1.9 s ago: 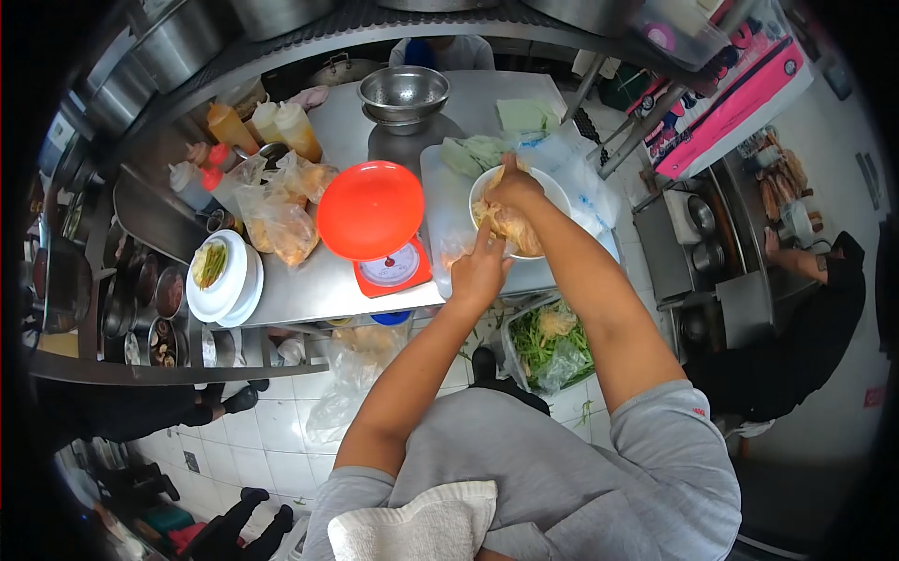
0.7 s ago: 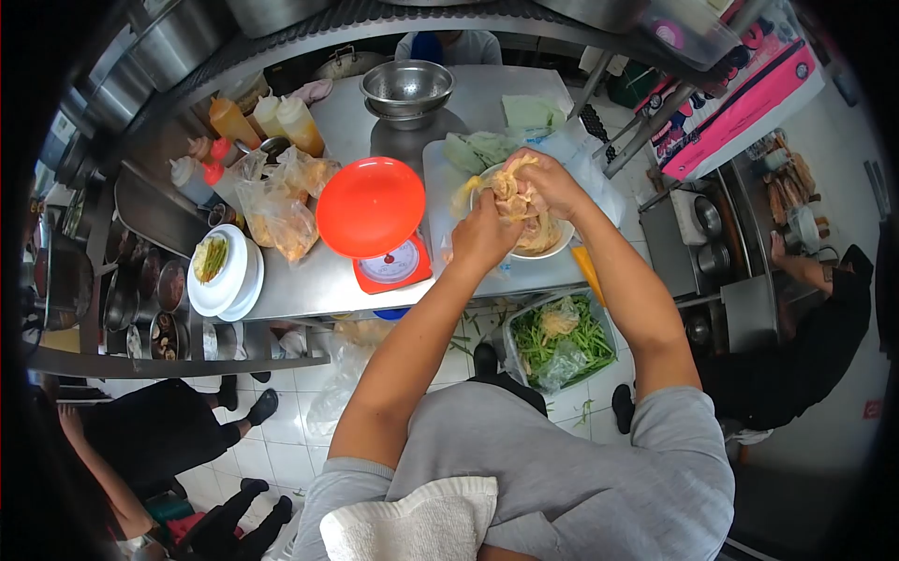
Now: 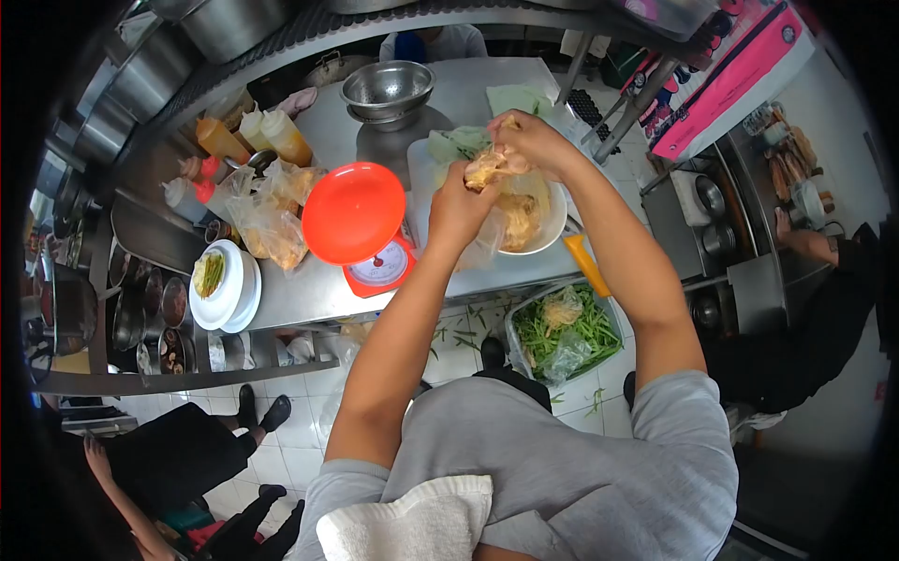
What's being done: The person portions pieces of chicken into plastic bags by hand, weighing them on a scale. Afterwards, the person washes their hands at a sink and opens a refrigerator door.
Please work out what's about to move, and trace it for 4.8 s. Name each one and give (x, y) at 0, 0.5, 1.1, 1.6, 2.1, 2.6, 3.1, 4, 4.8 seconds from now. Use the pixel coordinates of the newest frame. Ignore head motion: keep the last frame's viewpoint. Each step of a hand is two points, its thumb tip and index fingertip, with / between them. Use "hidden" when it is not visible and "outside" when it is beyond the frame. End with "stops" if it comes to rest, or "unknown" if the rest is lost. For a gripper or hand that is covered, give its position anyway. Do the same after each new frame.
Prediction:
clear plastic bag: (478, 241) (453, 275) (430, 270) (451, 272) (335, 194) (332, 210) (348, 231) (357, 226) (357, 226)
raw chicken piece: (493, 165) (540, 133) (437, 249) (450, 284) (333, 219) (333, 241) (339, 253) (357, 237) (357, 237)
clump of raw chicken: (518, 223) (518, 223) (518, 223) (518, 223) (518, 223) (511, 230) (504, 237) (518, 227) (517, 231)
left hand: (498, 187)/(473, 166) (466, 242)/(461, 225) (419, 213)/(430, 220) (418, 189)/(422, 198) (309, 110)/(321, 119) (294, 147)/(305, 153) (342, 192)/(338, 183) (349, 251)/(318, 212) (409, 304)/(399, 285)
right hand: (495, 137)/(489, 132) (522, 123)/(518, 110) (459, 258)/(446, 240) (455, 259)/(440, 249) (490, 214)/(488, 210) (485, 227)/(475, 214) (496, 195)/(496, 189) (532, 175)/(519, 169) (526, 206)/(535, 188)

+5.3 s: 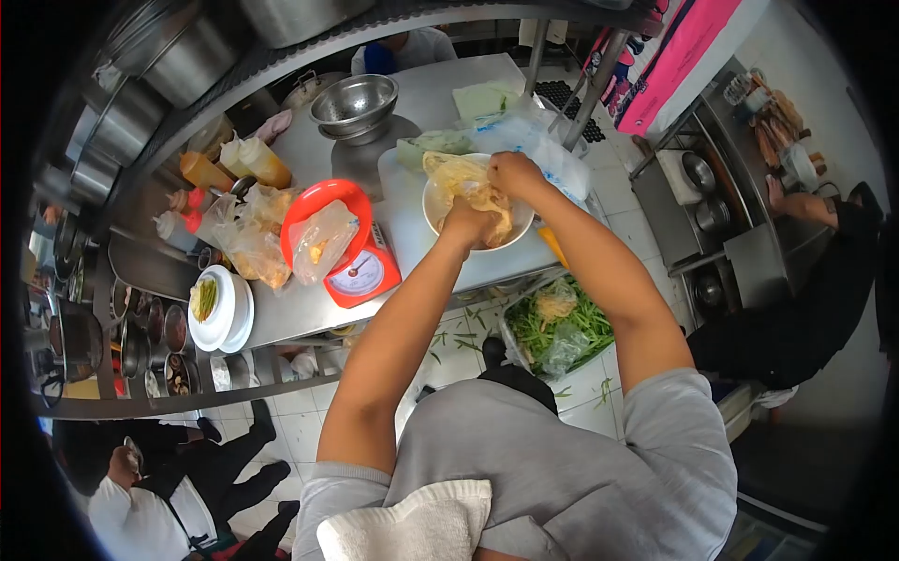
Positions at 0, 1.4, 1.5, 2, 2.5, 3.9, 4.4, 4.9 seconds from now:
clear plastic bag: (322, 240) (322, 240) (322, 240) (322, 240) (322, 240) (298, 240) (296, 249) (286, 246)
yellowish plastic bag: (461, 180) (502, 148) (535, 160) (592, 315) stops
raw chicken piece: (316, 251) (316, 251) (316, 251) (316, 251) (316, 251) (311, 264) (309, 279) (308, 262)
clump of raw chicken: (490, 227) (495, 219) (495, 219) (507, 191) (486, 204) (475, 220) stops
left hand: (502, 205)/(479, 194) (507, 150)/(511, 150) (543, 160)/(547, 160) (511, 202)/(493, 176) (493, 202)/(460, 175) (250, 177)/(268, 188) (249, 202)/(255, 197) (273, 256)/(244, 243)
right hand: (489, 173)/(493, 164) (552, 133)/(545, 123) (565, 169)/(561, 155) (586, 213)/(580, 187) (497, 177)/(481, 166) (292, 220)/(297, 214) (291, 198)/(294, 188) (372, 207)/(372, 191)

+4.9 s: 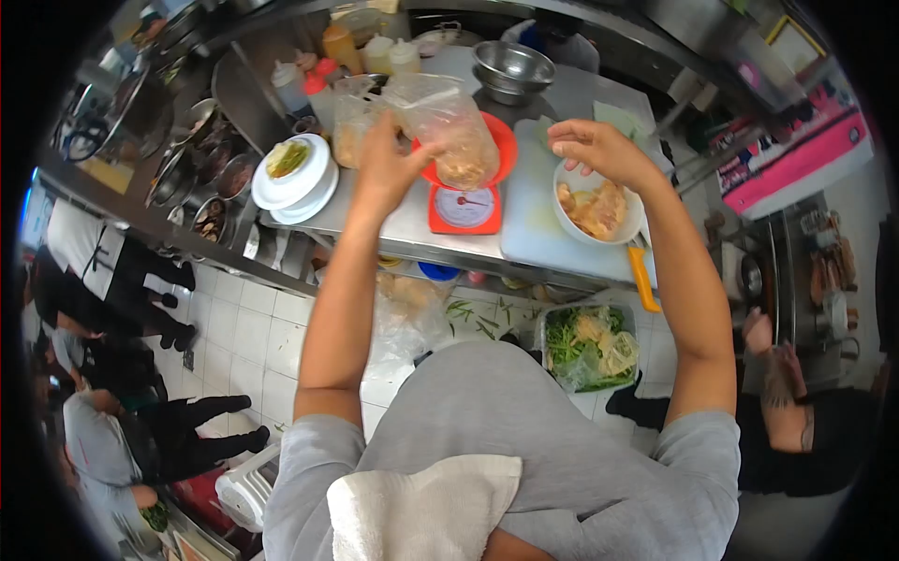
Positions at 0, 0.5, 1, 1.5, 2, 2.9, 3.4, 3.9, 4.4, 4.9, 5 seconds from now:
clear plastic bag: (452, 135) (460, 138) (453, 63) (435, 79) (444, 85) stops
clear plastic bag: hidden hidden hidden hidden hidden (682, 195) (682, 215) (673, 216) (672, 217) (684, 196) (680, 186)
raw chicken piece: (465, 160) (466, 154) (451, 70) (435, 85) (446, 90) stops
left hand: (440, 135)/(406, 111) (431, 145)/(413, 119) (349, 341)/(347, 339) (349, 342)/(347, 339) (478, 271)/(478, 261) (639, 234)/(641, 224) (694, 204)/(685, 205) (673, 205)/(667, 207) (680, 203)/(674, 211) (671, 197)/(665, 196) (667, 175)/(662, 172)
right hand: (555, 146)/(549, 136) (462, 97)/(459, 94) (445, 24)/(446, 24) (442, 60)/(442, 62) (655, 182)/(654, 173) (693, 210)/(697, 212) (690, 219)/(693, 222) (682, 221)/(684, 220) (690, 212)/(679, 209) (709, 191)/(707, 192) (707, 193)/(704, 193)

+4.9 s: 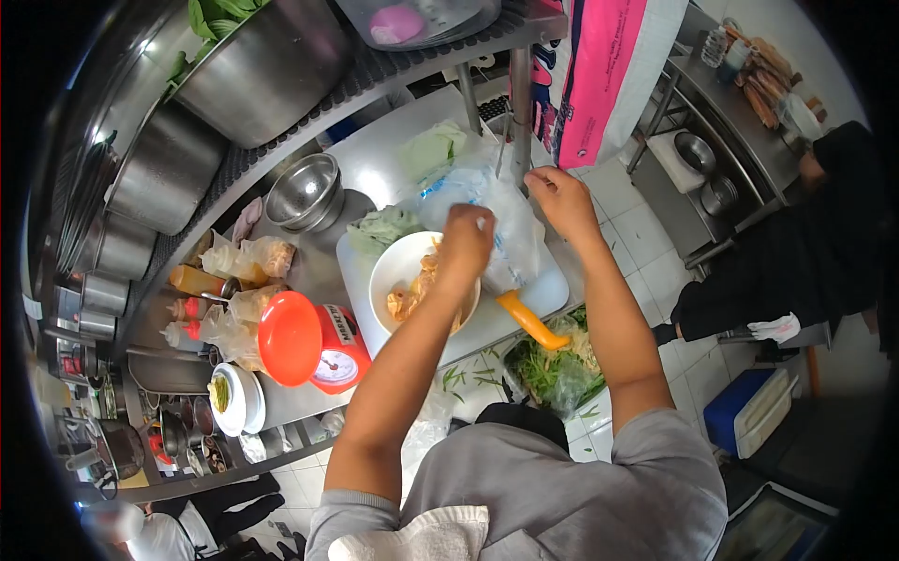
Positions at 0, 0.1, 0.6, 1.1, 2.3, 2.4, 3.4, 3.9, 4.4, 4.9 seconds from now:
clear plastic bag: (507, 208) (495, 200) (490, 193) (381, 230) (318, 312) (331, 312) (351, 319) (358, 325) (361, 324) (358, 345)
left hand: (495, 221)/(491, 221) (475, 199)/(471, 197) (474, 194)/(468, 187) (355, 180)/(369, 181) (249, 316)/(302, 270) (256, 320)/(312, 278) (273, 336)/(332, 294) (292, 340)/(346, 304) (298, 347)/(346, 313) (301, 362)/(345, 338)
right hand: (529, 179)/(532, 176) (528, 185)/(529, 182) (560, 239)/(556, 233) (378, 274)/(393, 213) (322, 392)/(317, 330) (328, 376)/(329, 314) (347, 357)/(346, 313) (356, 337)/(353, 300) (353, 362)/(351, 324) unknown

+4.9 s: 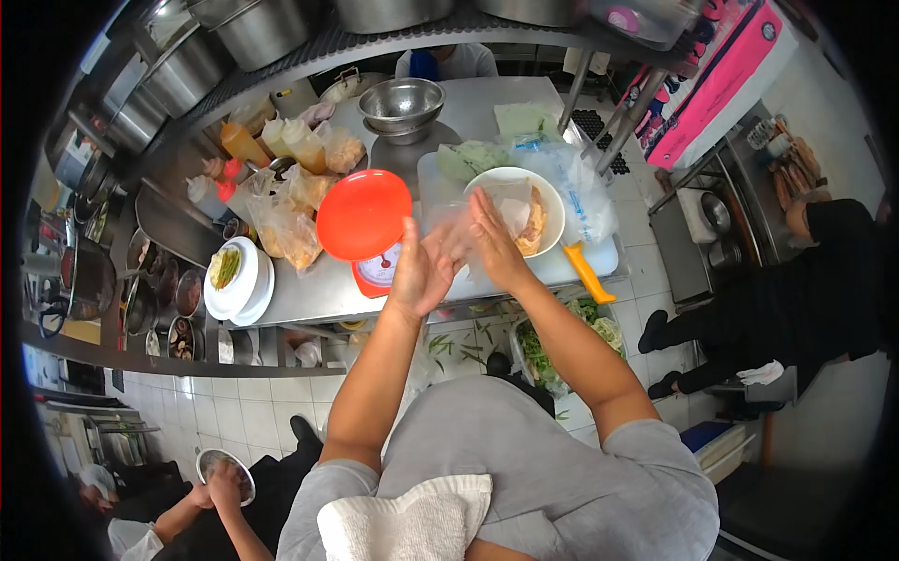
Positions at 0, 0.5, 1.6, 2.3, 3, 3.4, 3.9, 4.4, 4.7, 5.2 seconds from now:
clear plastic bag: (480, 219) (465, 228) (445, 308) (482, 274) (520, 265) (511, 267) (505, 266) (489, 265) (489, 262) (491, 258)
raw chicken piece: hidden hidden (512, 233) (500, 207) (507, 194) (512, 199) stops
clump of raw chicken: (530, 226) (530, 226) (504, 235) (510, 229) (511, 213) (515, 212) (512, 214) (511, 210) (503, 196) (500, 172)
left hand: (411, 216)/(462, 212) (437, 237)/(442, 225) (426, 314)/(413, 291) (476, 226)/(465, 215) (521, 205)/(517, 208) (517, 209)/(509, 197) (514, 198)/(506, 189) (511, 199)/(512, 184) (496, 194)/(499, 188) (509, 185)/(504, 173)

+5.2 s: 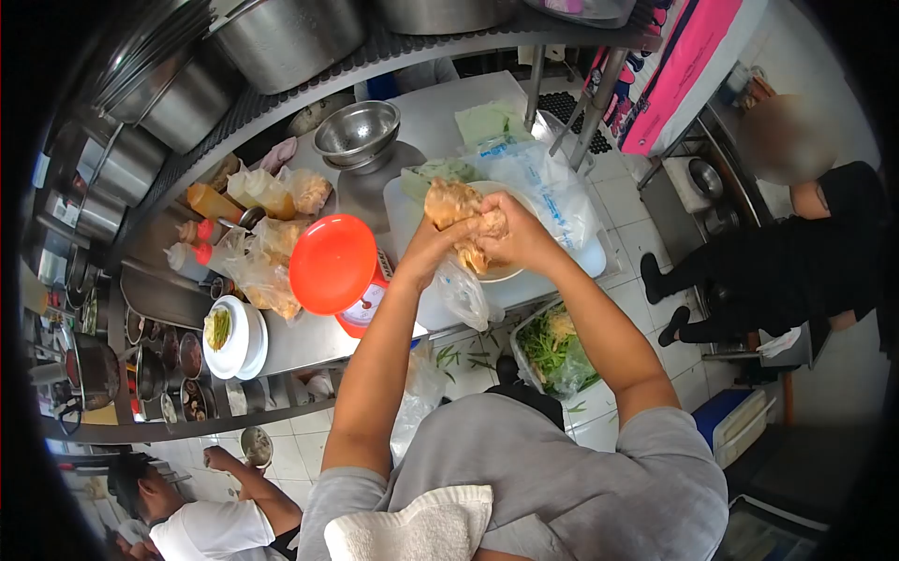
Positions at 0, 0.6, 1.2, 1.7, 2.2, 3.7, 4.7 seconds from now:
clear plastic bag: (462, 293) (471, 306) (484, 294) (469, 290) (466, 294) (432, 314) (435, 312)
raw chicken piece: (478, 227) (476, 237) (495, 228) (487, 200) (501, 186) (441, 273) (465, 323)
clump of raw chicken: (452, 206) (450, 214) (472, 221) (476, 235) (476, 236) (406, 276) (406, 276)
left hand: (468, 214)/(464, 198) (464, 199)/(472, 202) (468, 207)/(474, 199) (468, 207)/(456, 192) (473, 214)/(459, 202) (417, 283)/(423, 291) (427, 315)/(416, 304)
right hand: (480, 240)/(485, 204) (483, 251)/(486, 217) (501, 227)/(503, 200) (484, 210)/(482, 197) (499, 189)/(490, 184) (443, 265)/(438, 238) (464, 301)/(451, 300)

